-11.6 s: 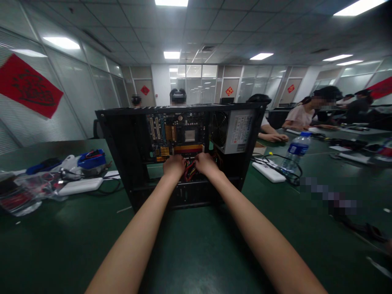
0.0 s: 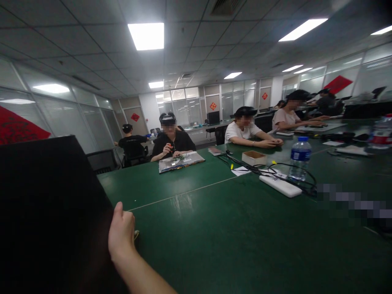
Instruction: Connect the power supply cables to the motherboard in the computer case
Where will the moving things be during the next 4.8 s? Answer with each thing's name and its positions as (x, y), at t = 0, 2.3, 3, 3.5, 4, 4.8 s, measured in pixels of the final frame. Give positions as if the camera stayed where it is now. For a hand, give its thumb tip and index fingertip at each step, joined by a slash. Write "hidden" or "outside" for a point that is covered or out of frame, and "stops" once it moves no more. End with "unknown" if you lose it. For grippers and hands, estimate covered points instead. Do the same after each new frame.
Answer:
black open computer case: (55, 216) (187, 193) (188, 185) (191, 190) (210, 203) (210, 203)
motherboard power connector with multicolored wires: hidden (244, 216) (225, 206) (210, 198) (236, 189) (208, 181)
right hand: (122, 201)/(108, 221) outside/(370, 159) unknown

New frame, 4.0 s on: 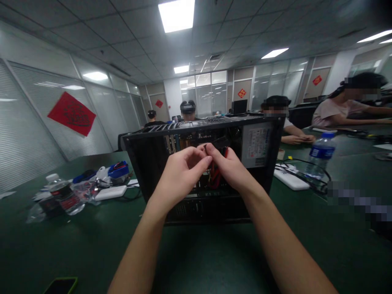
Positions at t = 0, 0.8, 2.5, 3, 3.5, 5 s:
motherboard power connector with multicolored wires: (211, 151) (197, 146) (203, 150) (198, 144) (204, 177) (204, 173)
left hand: (210, 163)/(206, 166) (192, 154)/(187, 144) (199, 155)/(194, 145) (198, 155)/(193, 145) (199, 180)/(202, 181) (197, 173)/(195, 174)
right hand: (199, 146)/(197, 158) (209, 140)/(175, 148) (210, 152)/(183, 134) (195, 148)/(198, 153) (208, 173)/(211, 178) (204, 171)/(207, 176)

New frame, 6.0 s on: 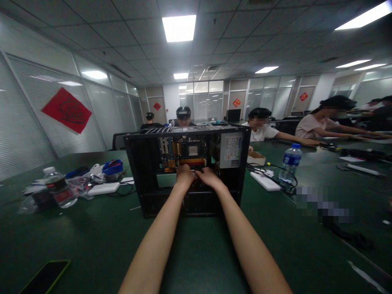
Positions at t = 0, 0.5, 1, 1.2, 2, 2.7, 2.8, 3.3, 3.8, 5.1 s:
left hand: (191, 173)/(189, 172) (189, 174)/(189, 179) (189, 174)/(189, 177) (190, 174)/(190, 178) (190, 175)/(191, 178) (191, 173)/(191, 177) (191, 173)/(191, 177) (191, 173)/(192, 177) (191, 173)/(192, 177) (190, 175)/(191, 182)

